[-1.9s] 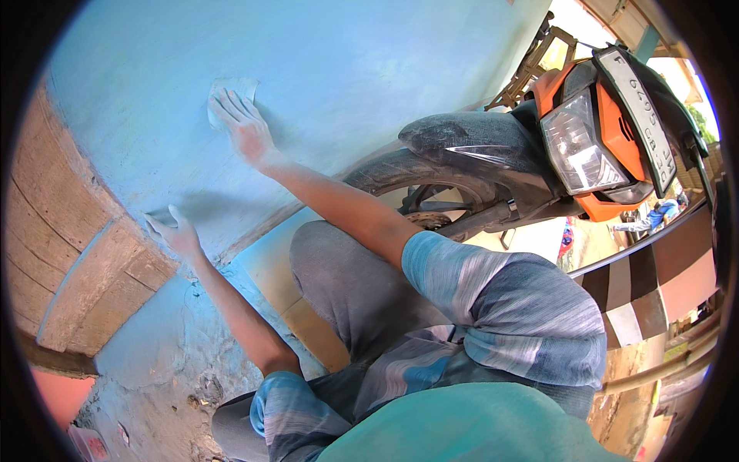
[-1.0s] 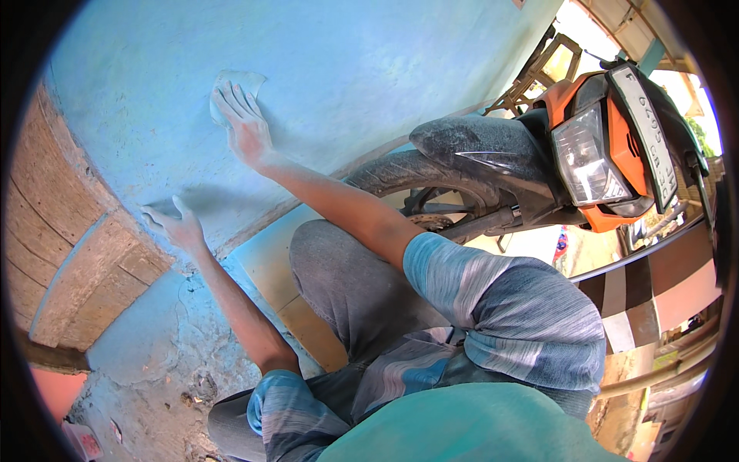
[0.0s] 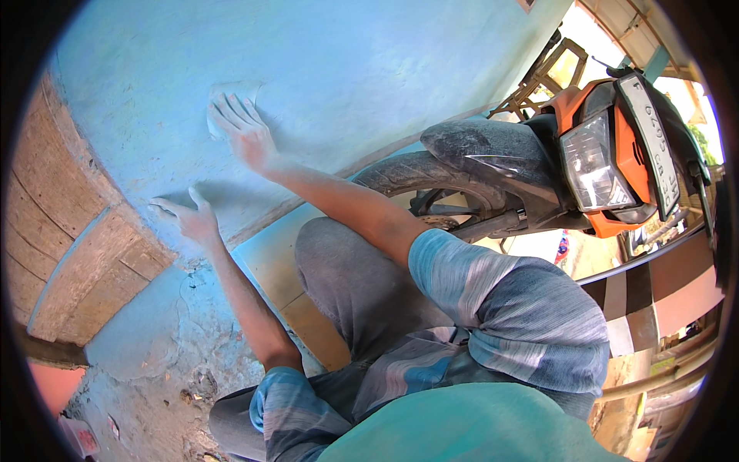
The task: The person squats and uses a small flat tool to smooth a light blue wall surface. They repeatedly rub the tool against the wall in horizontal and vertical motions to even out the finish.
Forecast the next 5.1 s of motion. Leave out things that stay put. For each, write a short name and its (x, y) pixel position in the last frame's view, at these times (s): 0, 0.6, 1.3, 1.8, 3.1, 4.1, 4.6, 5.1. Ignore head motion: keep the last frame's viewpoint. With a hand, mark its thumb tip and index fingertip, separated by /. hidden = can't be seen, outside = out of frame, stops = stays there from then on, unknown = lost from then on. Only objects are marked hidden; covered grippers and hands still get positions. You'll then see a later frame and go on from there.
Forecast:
dusty sandpaper sheet: (233, 109) (233, 98) (244, 98) (234, 98) (274, 74) (251, 112) (262, 97) (272, 93)
left hand: (191, 187)/(150, 200) (190, 189)/(149, 202) (191, 192)/(150, 204) (177, 191)/(147, 200) (193, 188)/(161, 194) (195, 194)/(155, 207) (202, 191)/(158, 206) (204, 192)/(155, 204)
right hand: (230, 129)/(214, 104) (227, 128)/(208, 104) (241, 122)/(215, 100) (231, 124)/(213, 102) (250, 104)/(255, 70) (253, 126)/(228, 111) (253, 115)/(241, 90) (266, 110)/(252, 87)

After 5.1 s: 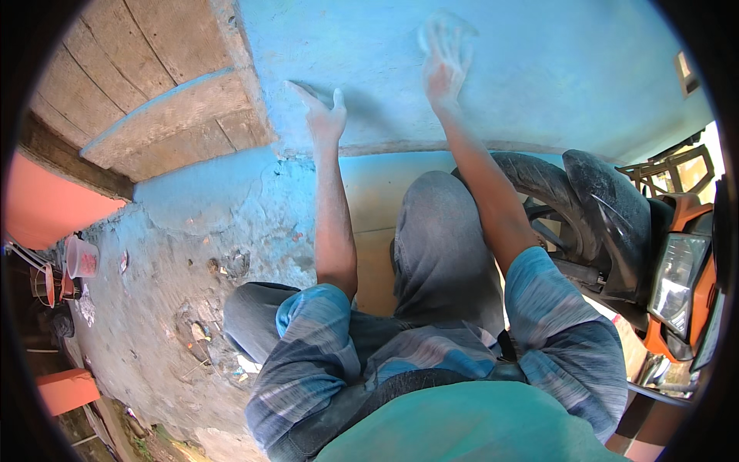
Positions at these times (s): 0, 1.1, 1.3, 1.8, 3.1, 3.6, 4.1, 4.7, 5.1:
dusty sandpaper sheet: (446, 38) (445, 44) (421, 57) (459, 41) (443, 45) (446, 44) (424, 57) (438, 49) (419, 53)
right hand: (432, 50)/(428, 22) (426, 55)/(425, 29) (417, 65)/(406, 40) (435, 50)/(438, 23) (427, 60)/(420, 31) (435, 58)/(433, 31) (416, 67)/(403, 43) (423, 63)/(413, 36) (420, 63)/(409, 38)

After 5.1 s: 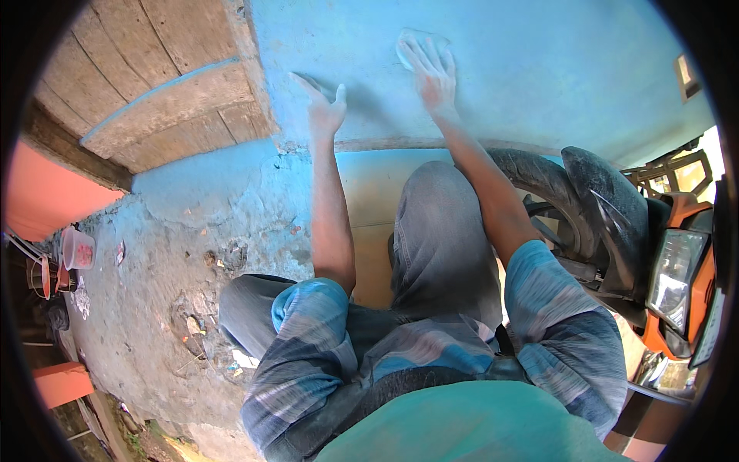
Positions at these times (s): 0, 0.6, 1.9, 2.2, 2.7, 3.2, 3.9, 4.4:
dusty sandpaper sheet: (423, 51) (415, 54) (419, 55) (439, 52) (436, 49) (461, 40) (463, 47) (432, 52)
right hand: (423, 61)/(414, 35) (420, 63)/(407, 37) (423, 68)/(409, 43) (431, 61)/(423, 35) (424, 63)/(415, 38) (443, 55)/(440, 27) (440, 57)/(440, 28) (427, 63)/(419, 37)

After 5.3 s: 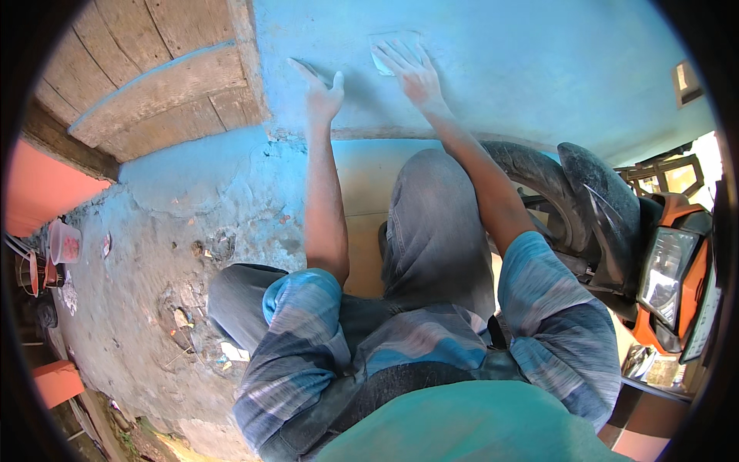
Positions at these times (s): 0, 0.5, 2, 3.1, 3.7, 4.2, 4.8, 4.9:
dusty sandpaper sheet: (397, 53) (455, 30) (445, 39) (438, 56) (443, 60) (439, 57) (464, 64) (420, 71)
left hand: (343, 73)/(289, 60) (313, 67)/(269, 65) (284, 67)/(255, 65) (279, 66)/(259, 61) stops
right hand: (411, 60)/(394, 35) (425, 43)/(425, 17) (468, 32)/(461, 29) (435, 62)/(436, 38) (437, 67)/(442, 43) (435, 68)/(437, 44) (438, 70)/(438, 47) (414, 79)/(404, 59)

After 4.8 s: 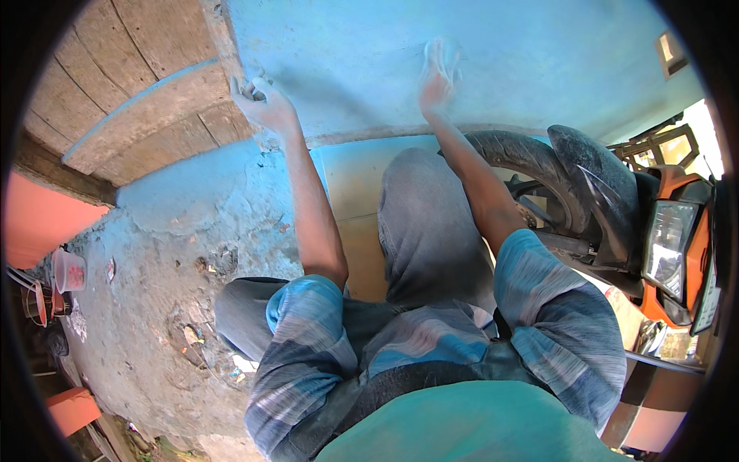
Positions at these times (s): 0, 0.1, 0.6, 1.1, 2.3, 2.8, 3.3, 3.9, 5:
dusty sandpaper sheet: (441, 55) (398, 69) (428, 50) (419, 57) (347, 84) (376, 75) (440, 41) (415, 46) (401, 45)
left hand: (255, 82)/(236, 79) (255, 81)/(236, 78) (261, 79)/(243, 74) (258, 79)/(242, 74) (251, 93)/(235, 86) (267, 76)/(253, 71) (340, 87)/(308, 78) (343, 97)/(313, 79) (339, 101)/(302, 77)
right hand: (416, 65)/(413, 42) (393, 76)/(381, 59) (432, 55)/(431, 50) (413, 62)/(416, 41) (353, 97)/(343, 86) (369, 75)/(366, 69) (416, 53)/(418, 38) (396, 54)/(396, 44) (396, 50)/(400, 27)

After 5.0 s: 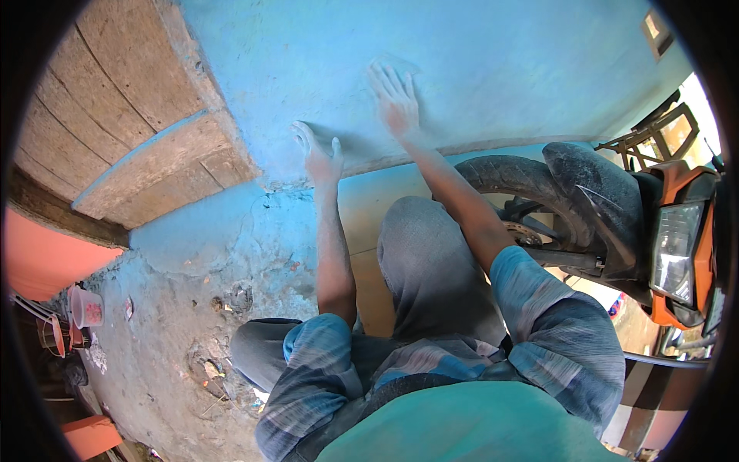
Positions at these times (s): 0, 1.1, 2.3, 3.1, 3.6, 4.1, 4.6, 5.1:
dusty sandpaper sheet: (390, 76) (431, 84) (392, 84) (338, 109) (359, 1) (344, 54) hidden hidden
left hand: (335, 140)/(296, 119) (335, 140)/(294, 119) (335, 141)/(292, 120) (302, 123)/(277, 121) (303, 116)/(274, 115) (279, 116)/(270, 106) (195, 175)/(188, 175) (184, 321)/(189, 294)
right hand: (386, 82)/(387, 57) (404, 83)/(422, 63) (379, 97)/(383, 71) (341, 112)/(343, 116) (359, 58)/(362, 40) (346, 51)/(339, 56) unknown

